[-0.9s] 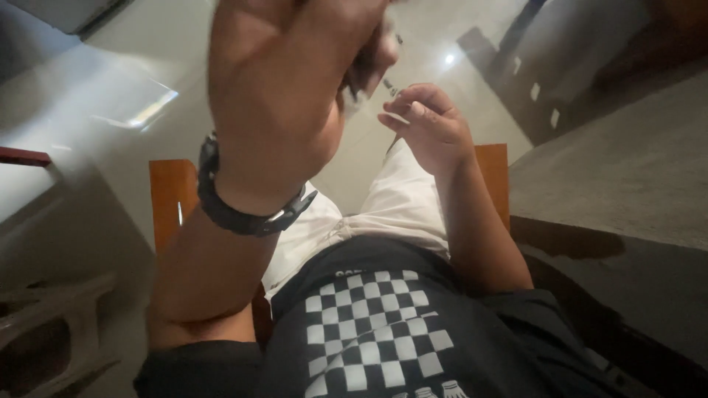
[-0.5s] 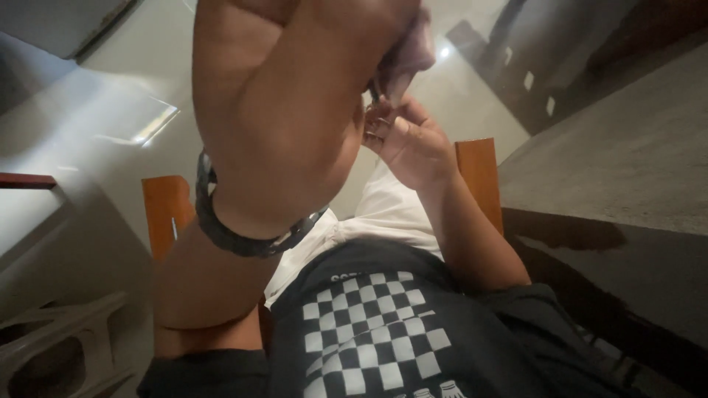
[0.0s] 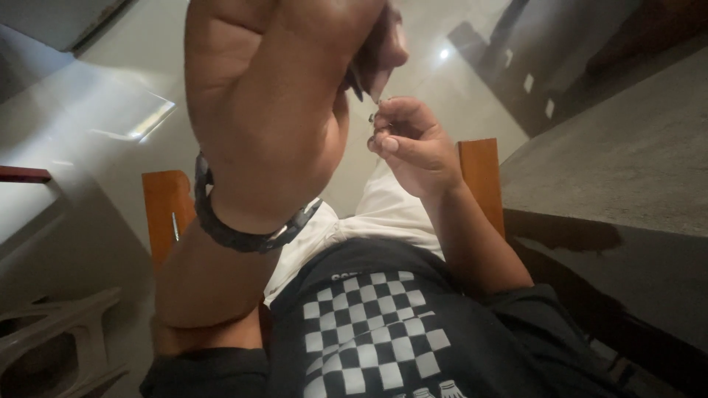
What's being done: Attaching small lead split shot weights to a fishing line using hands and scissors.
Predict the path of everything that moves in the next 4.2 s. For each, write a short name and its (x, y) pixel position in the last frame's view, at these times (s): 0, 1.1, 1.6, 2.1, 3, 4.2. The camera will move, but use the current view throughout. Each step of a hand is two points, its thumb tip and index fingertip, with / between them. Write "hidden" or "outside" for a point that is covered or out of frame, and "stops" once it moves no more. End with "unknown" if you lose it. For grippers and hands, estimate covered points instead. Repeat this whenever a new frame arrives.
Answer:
blue netting needle: (356, 82) (347, 142) (352, 136) (363, 141) (375, 133) (345, 120)
fishing line with lead weights: (374, 116) (378, 101) (380, 97) (380, 96) (381, 96) (382, 106)
left hand: (375, 58)/(382, 61) (384, 137)/(384, 143) (377, 134)/(372, 133) (374, 136)/(377, 129) (384, 130)/(387, 126) (385, 135)/(391, 143)
right hand: (386, 145)/(387, 114) (405, 154)/(401, 118) (421, 146)/(407, 110) (417, 144)/(404, 109) (416, 149)/(402, 111) (420, 153)/(403, 110)

